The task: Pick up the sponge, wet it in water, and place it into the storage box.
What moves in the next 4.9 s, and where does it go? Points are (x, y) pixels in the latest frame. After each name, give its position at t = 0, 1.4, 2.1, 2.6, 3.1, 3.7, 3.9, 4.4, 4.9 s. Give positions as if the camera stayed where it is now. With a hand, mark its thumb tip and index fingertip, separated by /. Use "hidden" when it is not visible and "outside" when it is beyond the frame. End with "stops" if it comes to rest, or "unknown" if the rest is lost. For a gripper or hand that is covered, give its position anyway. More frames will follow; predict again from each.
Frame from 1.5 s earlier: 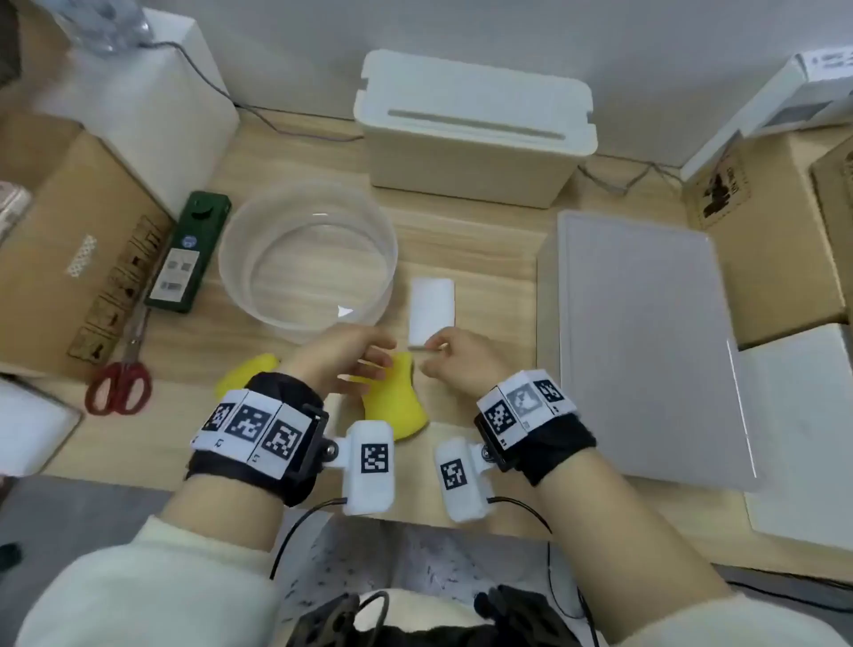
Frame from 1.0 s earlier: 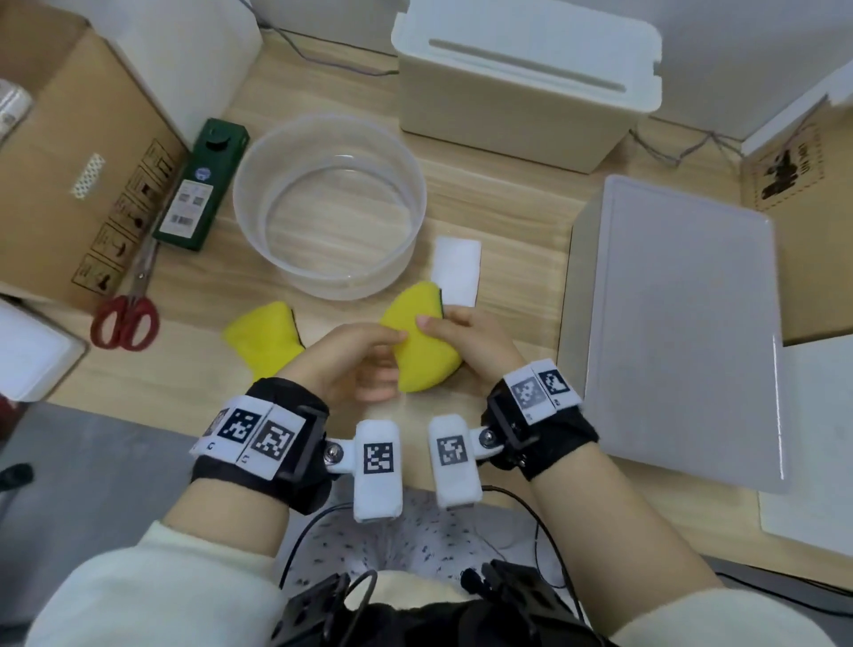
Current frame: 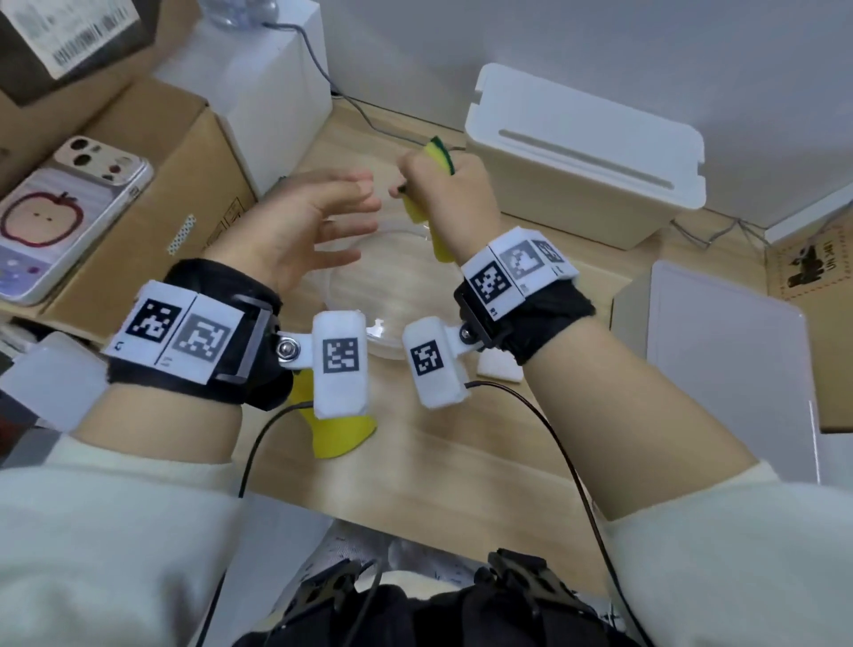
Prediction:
yellow sponge with green backing: (431, 197) (408, 213) (388, 247) (553, 275) outside outside outside (776, 355) (656, 338)
gray storage box lid: (733, 374) (733, 374) (733, 374) (733, 374) (733, 374) (720, 398) (727, 372) (540, 350) (524, 350)
left hand: (374, 187)/(379, 174) (335, 268)/(326, 248) (335, 267)/(325, 247) (363, 217)/(367, 193) (669, 394)/(669, 393) (745, 409)/(737, 388) (746, 380)/(749, 345) (529, 357)/(566, 354) (572, 382)/(524, 340)
right hand: (394, 160)/(394, 193) (396, 183)/(407, 224) (360, 241)/(359, 217) (549, 226)/(522, 245) (840, 433)/(826, 439) (838, 449)/(840, 465) outside (742, 337)/(729, 341) (650, 326)/(670, 321)

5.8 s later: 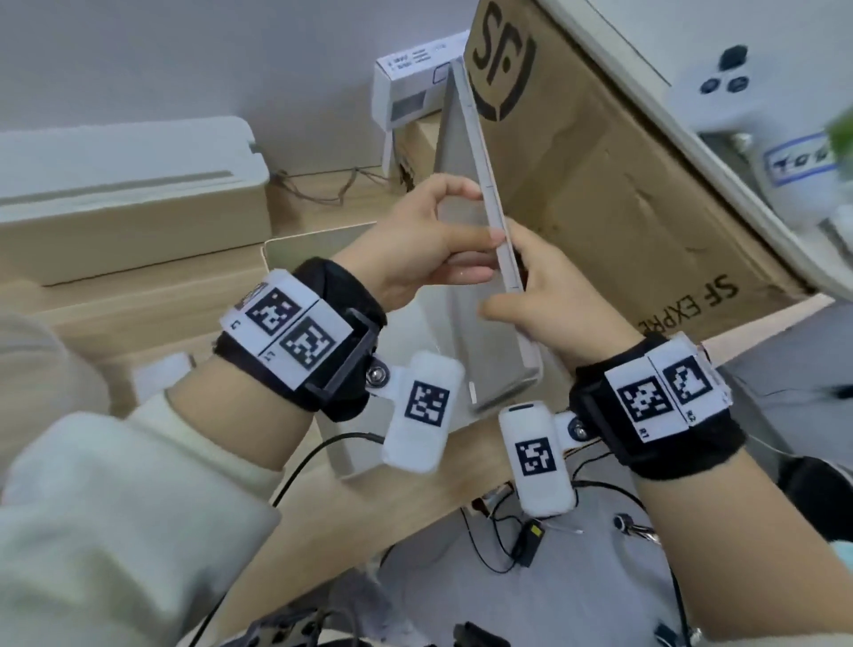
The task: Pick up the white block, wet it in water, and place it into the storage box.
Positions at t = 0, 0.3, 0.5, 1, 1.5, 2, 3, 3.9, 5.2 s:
white rectangular block: (161, 378) (161, 378) (161, 378) (161, 378) (161, 378) (153, 396) outside outside outside
gray storage box lid: (485, 240) (499, 237) (490, 254) (481, 280) (523, 262) stops
left hand: (503, 237)/(486, 199) (457, 257)/(451, 206) (336, 356)/(275, 307) (289, 377)/(288, 318) (246, 359)/(249, 331) outside outside outside outside
right hand: (483, 304)/(462, 227) (551, 282)/(500, 214) (545, 286)/(500, 232) (512, 285)/(511, 242) (378, 277)/(375, 242) (133, 412)/(191, 350) outside outside outside

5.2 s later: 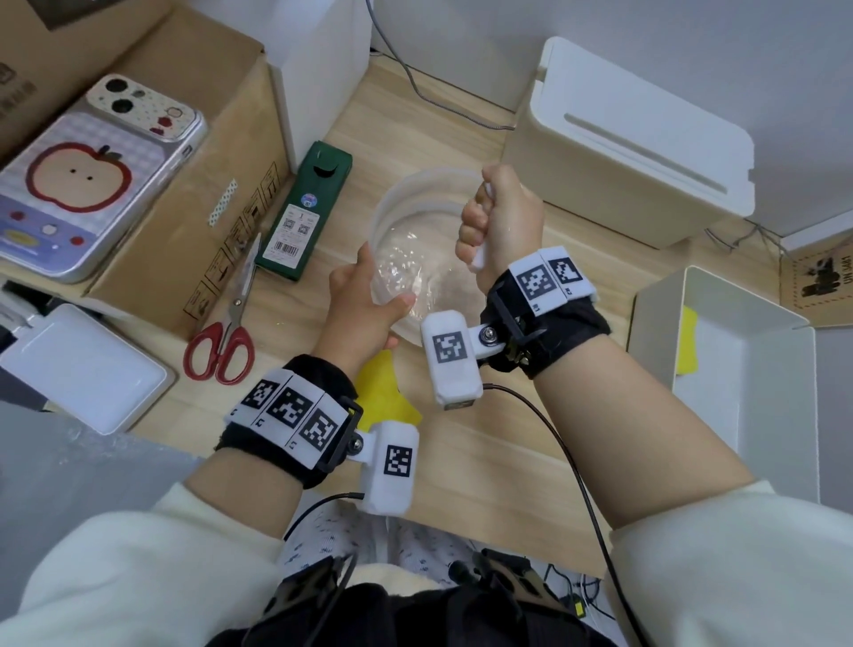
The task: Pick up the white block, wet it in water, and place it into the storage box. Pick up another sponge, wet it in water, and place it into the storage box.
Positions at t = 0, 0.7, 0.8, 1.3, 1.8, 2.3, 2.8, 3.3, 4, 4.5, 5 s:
white rectangular block: (481, 233) (765, 349) (750, 359) (734, 355) (720, 351) stops
yellow sponge with green backing: (384, 392) (384, 392) (384, 392) (384, 392) (375, 398) (392, 368) (534, 248) (488, 235) (523, 194) (507, 199) (478, 203)
left hand: (410, 293)/(374, 242) (463, 281)/(406, 213) (462, 286)/(397, 224) (444, 304)/(385, 251) (362, 404)/(329, 359) (355, 310)/(373, 306) (521, 192)/(537, 162) (420, 230)/(386, 161) (411, 284)/(367, 210) stops
right hand: (480, 176)/(494, 203) (753, 340)/(781, 347) (739, 359)/(760, 357) (739, 301)/(748, 271) (437, 404)/(421, 390) (420, 370)/(403, 323) (524, 235)/(485, 216) (452, 226)/(448, 182) (491, 195)/(505, 138) (533, 123)/(479, 185) (470, 174)/(483, 205)

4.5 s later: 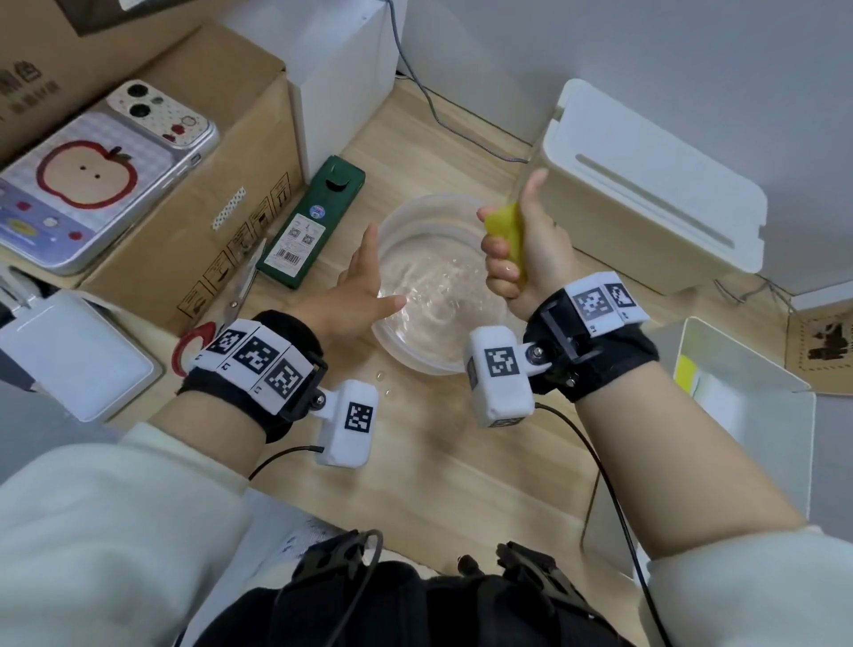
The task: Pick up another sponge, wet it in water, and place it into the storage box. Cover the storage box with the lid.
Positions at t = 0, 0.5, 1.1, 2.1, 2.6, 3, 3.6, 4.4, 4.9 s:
yellow sponge with green backing: (505, 235) (475, 236) (480, 238) (535, 302) (763, 456) (692, 465) (684, 519) stops
gray storage box lid: outside outside outside outside outside outside outside (844, 489) (800, 474)
left hand: (404, 301)/(374, 226) (402, 303)/(375, 228) (399, 303)/(374, 226) (519, 306)/(523, 258) (735, 400)/(732, 410) (665, 432)/(679, 400) (667, 431)/(675, 413) outside outside
right hand: (538, 164)/(480, 218) (474, 205)/(481, 238) (482, 201)/(488, 239) (501, 270)/(506, 261) (729, 434)/(744, 439) (666, 459)/(679, 465) (698, 461)/(712, 462) outside outside

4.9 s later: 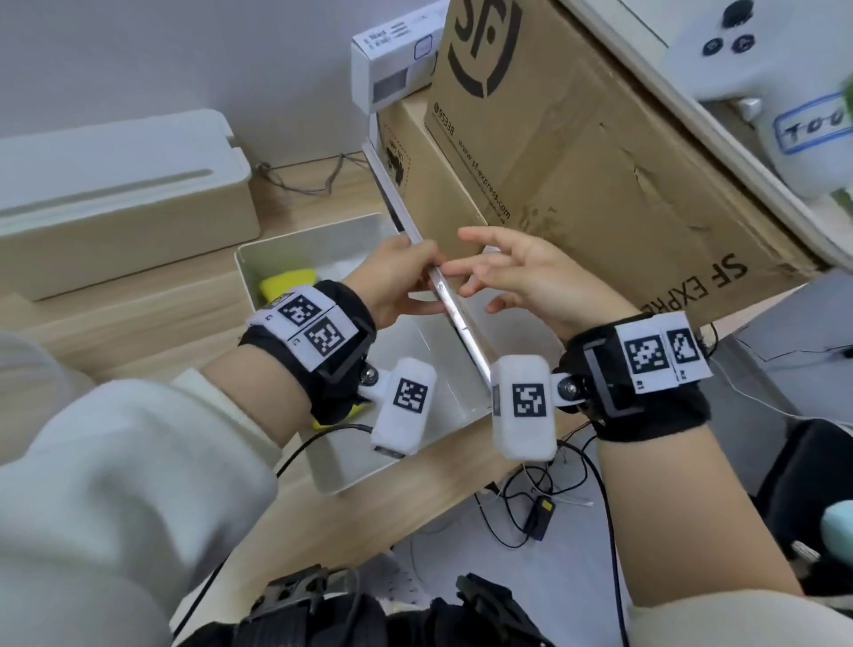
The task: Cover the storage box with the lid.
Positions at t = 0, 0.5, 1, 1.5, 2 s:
gray storage box lid: (433, 273) (392, 309) (382, 349) (390, 334) (379, 336)
left hand: (444, 263)/(443, 258) (301, 315)/(314, 300) (282, 372)/(265, 358) (289, 351)/(278, 335) (284, 354)/(274, 341)
right hand: (472, 273)/(455, 237) (438, 310)/(432, 296) (426, 331)/(425, 298) (439, 319)/(428, 293) (423, 322)/(422, 292)

